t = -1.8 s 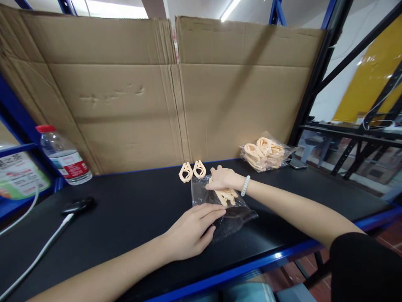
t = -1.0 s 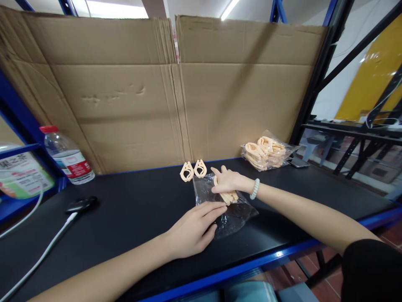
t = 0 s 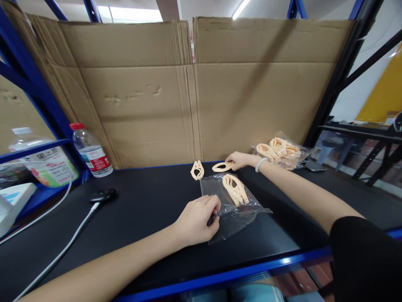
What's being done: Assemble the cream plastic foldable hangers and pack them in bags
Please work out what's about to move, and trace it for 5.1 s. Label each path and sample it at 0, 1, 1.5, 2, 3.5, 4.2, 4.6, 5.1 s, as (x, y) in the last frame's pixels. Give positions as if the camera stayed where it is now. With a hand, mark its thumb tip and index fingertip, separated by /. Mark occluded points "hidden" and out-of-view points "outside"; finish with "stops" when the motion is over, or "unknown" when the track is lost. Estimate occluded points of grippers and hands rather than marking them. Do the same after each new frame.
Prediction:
clear plastic bag: (232, 208) (232, 203) (233, 201) (233, 200) (233, 206) (233, 203) stops
folded cream hanger: (222, 167) (246, 223) (227, 202) (213, 192) stops
folded cream hanger: (197, 170) (197, 170) (197, 170) (197, 170) (240, 171) (239, 216) (220, 195) (216, 189)
left hand: (213, 219)/(217, 216) (217, 211)/(218, 215) (218, 212)/(219, 216) (218, 212)/(219, 217) (216, 216)/(220, 219) (217, 210)/(219, 215) (217, 211)/(219, 214) (207, 202)/(215, 205)
right hand: (234, 169)/(226, 167) (268, 246)/(262, 252) (235, 225)/(230, 222) (232, 221)/(224, 214) (250, 168)/(247, 163) (254, 247)/(252, 250) (231, 221)/(225, 217) (275, 203)/(254, 192)

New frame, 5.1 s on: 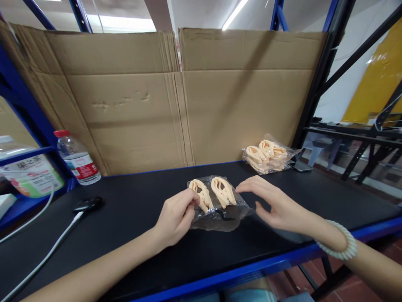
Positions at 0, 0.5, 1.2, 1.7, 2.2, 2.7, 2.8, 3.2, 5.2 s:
clear plastic bag: (217, 204) (217, 199) (212, 200) (209, 204) (200, 196) (157, 189) (141, 187) (134, 183) (131, 179)
folded cream hanger: (222, 191) (224, 191) (221, 190) (217, 190) hidden hidden hidden hidden (141, 179)
folded cream hanger: (200, 195) (201, 196) (200, 196) hidden hidden hidden hidden hidden (121, 181)
folded cream hanger: (201, 193) (202, 194) (200, 193) hidden hidden hidden hidden hidden (122, 179)
left hand: (191, 207)/(199, 209) (195, 220)/(197, 217) (195, 216)/(202, 205) (208, 225)/(226, 195) (201, 220)/(211, 185) (172, 197)/(168, 178) (165, 184)/(156, 177) (161, 172)/(146, 173) (253, 161)/(251, 158)
right hand: (258, 205)/(237, 195) (243, 200)/(244, 202) (235, 198)/(235, 191) (224, 190)/(221, 180) (224, 173)/(223, 172) (224, 175)/(222, 175) (224, 176)/(222, 175) (225, 175)/(222, 175) (278, 134)/(272, 132)

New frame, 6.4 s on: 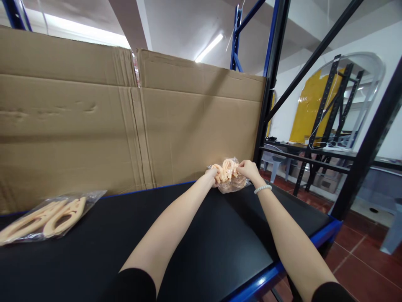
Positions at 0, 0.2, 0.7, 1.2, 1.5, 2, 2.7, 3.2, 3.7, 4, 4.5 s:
clear plastic bag: (229, 173) (230, 176) (223, 182) (203, 193) (170, 217) (154, 231) (153, 236) (151, 239) (150, 240) (148, 239) (146, 242)
folded cream hanger: hidden hidden (229, 221) (229, 221) (229, 221) (233, 225) (189, 208) (190, 206) (190, 206) (190, 206) hidden
bunch of folded cream hangers: (226, 170) (226, 173) (218, 177) (196, 190) (161, 213) (143, 233) (140, 241) (132, 247) (130, 249) (134, 246) (142, 244)
right hand: (239, 170)/(238, 170) (238, 169)/(237, 169) (227, 178)/(229, 174) (206, 189)/(205, 181) (183, 195)/(182, 190) (229, 223)/(218, 204) (190, 200)/(182, 201) (174, 231)/(156, 227) (123, 259)/(144, 228) (126, 262)/(143, 221) (132, 255)/(142, 224)

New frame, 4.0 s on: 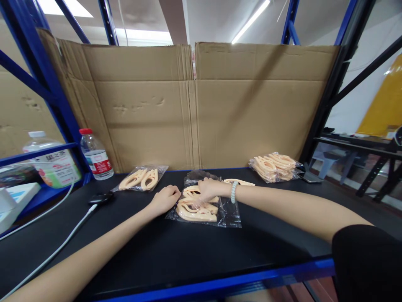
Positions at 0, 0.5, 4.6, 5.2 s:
clear plastic bag: (205, 202) (205, 203) (150, 171) (150, 171)
bunch of folded cream hangers: (197, 204) (203, 203) (199, 173) (199, 173)
cream foldable hanger with hook: hidden hidden (202, 194) (210, 200)
left hand: (178, 192)/(179, 198) (178, 192)/(177, 199) (200, 200)/(200, 195) (202, 201)/(210, 196)

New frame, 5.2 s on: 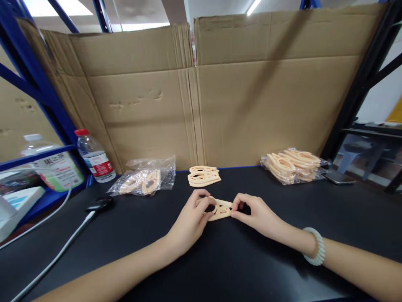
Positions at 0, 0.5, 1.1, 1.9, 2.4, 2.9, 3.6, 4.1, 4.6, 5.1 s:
cream foldable hanger with hook: (217, 209) (213, 200) (211, 192) (217, 217) (213, 228) (208, 237) (198, 212) (202, 211) (207, 218) (212, 206)
small cream hanger end piece: hidden (228, 205) (242, 175) (249, 217) (246, 219) (245, 243) (243, 178) (247, 182) (252, 187) (252, 187)
curved cream hanger arm: hidden (215, 213) (222, 205) hidden hidden hidden hidden (212, 209) (225, 209) (247, 196)
left hand: (207, 210)/(217, 205) (203, 200)/(205, 197) (202, 197)/(201, 192) (218, 208)/(221, 206) (221, 207)/(220, 215) (221, 213)/(217, 220) (210, 190)/(215, 198) (206, 188)/(212, 187) (200, 188)/(205, 191) (217, 201)/(215, 205)
right hand: (232, 212)/(234, 212) (234, 205)/(226, 200) (238, 189)/(241, 193) (231, 205)/(234, 206) (234, 205)/(229, 211) (233, 219)/(237, 224) (244, 186)/(246, 193) (233, 206)/(227, 194) (217, 238)/(222, 235) (229, 215)/(232, 222)

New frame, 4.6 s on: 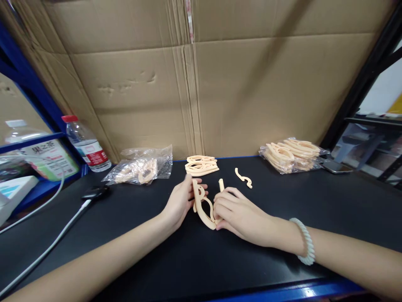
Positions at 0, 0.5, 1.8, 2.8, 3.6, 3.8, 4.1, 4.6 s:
cream foldable hanger with hook: (203, 206) (209, 195) (204, 195) (210, 202) (205, 217) (199, 216) (195, 210) (206, 201)
curved cream hanger arm: (221, 197) (243, 185) (238, 178) stops
small cream hanger end piece: hidden hidden hidden (237, 187) (232, 198) (225, 202) (252, 170) (248, 178)
left hand: (197, 177)/(201, 180) (213, 189)/(212, 193) (205, 182)/(208, 187) (210, 190)/(213, 180) (218, 201)/(214, 209) (214, 196)/(211, 205) (206, 183)/(205, 193) (200, 179)/(196, 188)
right hand: (213, 225)/(218, 222) (226, 203)/(229, 210) (238, 189)/(233, 186) (232, 180)/(229, 178) (225, 199)/(231, 214) (227, 201)/(233, 214) (248, 170)/(240, 171) (247, 182)/(233, 178)

